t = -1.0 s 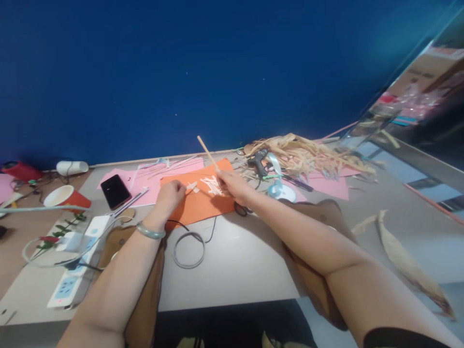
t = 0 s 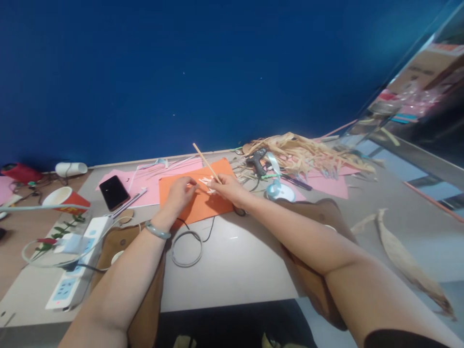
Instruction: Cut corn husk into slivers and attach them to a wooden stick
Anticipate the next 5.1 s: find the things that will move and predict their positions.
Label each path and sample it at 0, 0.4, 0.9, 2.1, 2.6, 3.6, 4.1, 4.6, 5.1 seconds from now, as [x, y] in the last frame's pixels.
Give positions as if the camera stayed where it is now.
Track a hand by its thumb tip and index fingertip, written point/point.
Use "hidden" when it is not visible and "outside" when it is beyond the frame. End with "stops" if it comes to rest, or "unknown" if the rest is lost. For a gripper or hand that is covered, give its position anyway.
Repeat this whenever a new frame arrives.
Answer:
wooden stick: [211, 169] [208, 167] [209, 167] [208, 167] [214, 164] [213, 162] [213, 162] [211, 164] [198, 181]
left hand: [197, 185]/[196, 186] [203, 189]/[197, 185] [202, 190]/[202, 191] [202, 189]/[202, 191] [205, 191]/[203, 190] [198, 183]/[195, 185] stops
right hand: [206, 183]/[213, 186] [202, 187]/[203, 184] [204, 181]/[209, 187] [202, 187]/[205, 191] [204, 187]/[213, 188] [207, 183]/[209, 187] [208, 183]/[210, 187] [207, 185]/[212, 188] [199, 186]/[202, 197]

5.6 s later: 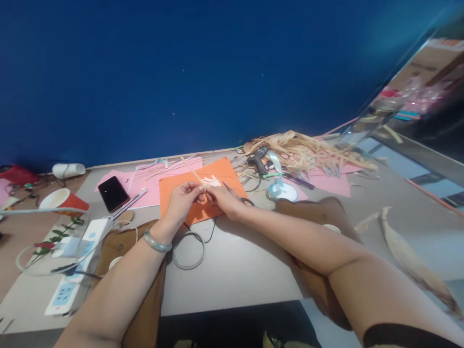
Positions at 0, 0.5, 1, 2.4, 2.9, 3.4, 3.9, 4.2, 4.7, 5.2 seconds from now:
wooden stick: [202, 183] [207, 173] [210, 174] [210, 171] [205, 177] [202, 181] [231, 153] [204, 180] [200, 181] [199, 181]
wide pale corn husk sliver: [206, 187] [207, 182] [203, 176] [208, 184] [213, 180] [208, 186] [203, 180] [209, 179] stops
left hand: [205, 186]/[203, 188] [203, 184]/[202, 187] [194, 180]/[194, 184] [201, 186]/[200, 189] [203, 187]/[202, 191] [204, 188]/[202, 191] [198, 185]/[195, 189] [201, 185]/[200, 191] stops
right hand: [205, 185]/[212, 198] [209, 180]/[216, 193] [215, 172]/[217, 185] [216, 178]/[223, 188] [202, 187]/[208, 196] [205, 184]/[215, 200] [229, 153]/[233, 175] [202, 185]/[212, 198] [205, 184]/[207, 202] [207, 187]/[211, 201]

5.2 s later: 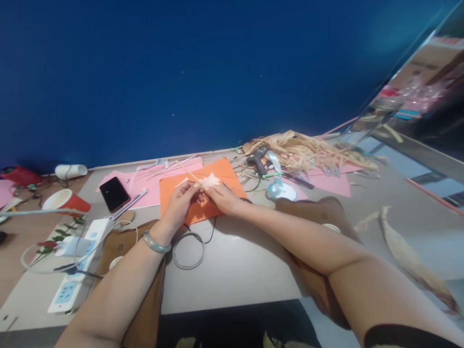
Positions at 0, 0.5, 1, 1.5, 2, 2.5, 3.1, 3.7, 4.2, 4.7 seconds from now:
wooden stick: [199, 181] [199, 182] [196, 181] [196, 183] [200, 184] [214, 171] [195, 184] [219, 160] [219, 172] [215, 176]
wide pale corn husk sliver: [209, 182] [209, 184] [208, 183] [210, 181] [206, 185] [206, 177] [204, 192] [186, 170] [192, 187] [187, 184]
left hand: [199, 184]/[201, 189] [204, 191]/[203, 194] [202, 191]/[201, 195] [203, 189]/[199, 195] [203, 189]/[202, 195] [198, 187]/[195, 193] [204, 194]/[203, 197] [182, 177]/[181, 182] [188, 187]/[185, 192] [186, 186]/[183, 183]
right hand: [206, 187]/[210, 201] [205, 188]/[210, 202] [204, 190]/[206, 203] [202, 188]/[210, 204] [203, 186]/[214, 199] [216, 170]/[224, 186] [201, 188]/[215, 203] [217, 164]/[225, 179] [222, 181]/[220, 180] [218, 181]/[219, 183]

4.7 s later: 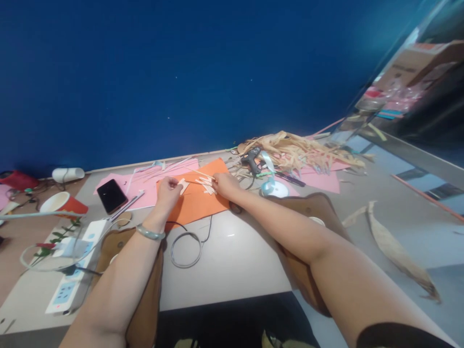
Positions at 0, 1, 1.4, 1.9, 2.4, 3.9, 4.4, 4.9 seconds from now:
wooden stick: [210, 176] [202, 169] [203, 169] [209, 163] [200, 181] [199, 180] [193, 183] [198, 185]
pale corn husk sliver: [207, 181] [195, 182] [197, 190] [198, 182] [196, 176] [202, 177] [201, 184] [197, 192]
left hand: [183, 186]/[179, 183] [195, 184]/[194, 187] [199, 193]/[198, 195] [199, 189]/[196, 193] [194, 185]/[193, 189] [195, 186]/[194, 191] stops
right hand: [214, 181]/[214, 183] [196, 186]/[202, 189] [197, 185]/[203, 187] [200, 178]/[207, 181] [201, 183]/[200, 190] [198, 182]/[206, 191] [198, 185]/[204, 199] [197, 184]/[208, 194]

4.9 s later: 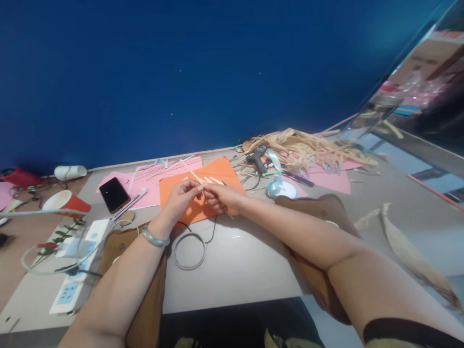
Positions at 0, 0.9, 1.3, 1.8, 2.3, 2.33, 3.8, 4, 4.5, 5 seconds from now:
wooden stick: [203, 185] [199, 183] [217, 158] [217, 174] [213, 166] [212, 166] [200, 183] [204, 177] [216, 165] [198, 184]
pale corn husk sliver: [202, 192] [203, 194] [198, 186] [186, 186] [187, 183] [187, 183] hidden hidden hidden hidden
pale corn husk sliver: hidden hidden hidden [214, 179] [207, 185] [207, 185] [202, 193] [203, 182] [202, 175] [204, 191]
left hand: [202, 187]/[201, 190] [202, 188]/[201, 191] [195, 190]/[192, 192] [181, 195]/[181, 197] [208, 195]/[206, 193] [209, 195]/[208, 193] [202, 187]/[199, 190] [202, 187]/[198, 190] [198, 183]/[196, 188] [203, 189]/[201, 191]
right hand: [202, 184]/[213, 195] [201, 182]/[210, 197] [218, 165]/[224, 175] [217, 182]/[221, 184] [209, 185]/[211, 186] [208, 185]/[211, 187] [201, 182]/[214, 193] [206, 178]/[217, 190] [215, 165]/[224, 179] [201, 183]/[213, 198]

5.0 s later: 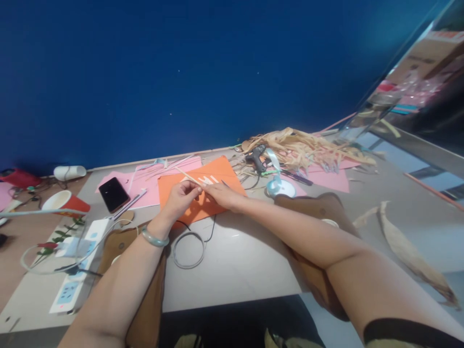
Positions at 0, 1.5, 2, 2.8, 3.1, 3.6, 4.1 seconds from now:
wooden stick: [197, 183] [219, 155] [215, 174] [206, 172] [204, 173] [204, 178] [199, 182]
pale corn husk sliver: [203, 190] [192, 187] [191, 188] hidden hidden hidden hidden
pale corn husk sliver: hidden hidden [214, 179] [200, 184] [199, 184] [202, 184] [203, 178]
left hand: [202, 188]/[201, 190] [189, 187]/[188, 190] [177, 192]/[178, 189] [200, 186]/[200, 185] [198, 185]/[196, 186] [201, 188]/[196, 194] [200, 183]/[198, 188]
right hand: [200, 182]/[212, 197] [217, 161]/[227, 173] [217, 182]/[221, 183] [203, 186]/[208, 190] [202, 187]/[205, 190] [208, 181]/[205, 184] [199, 183]/[208, 195]

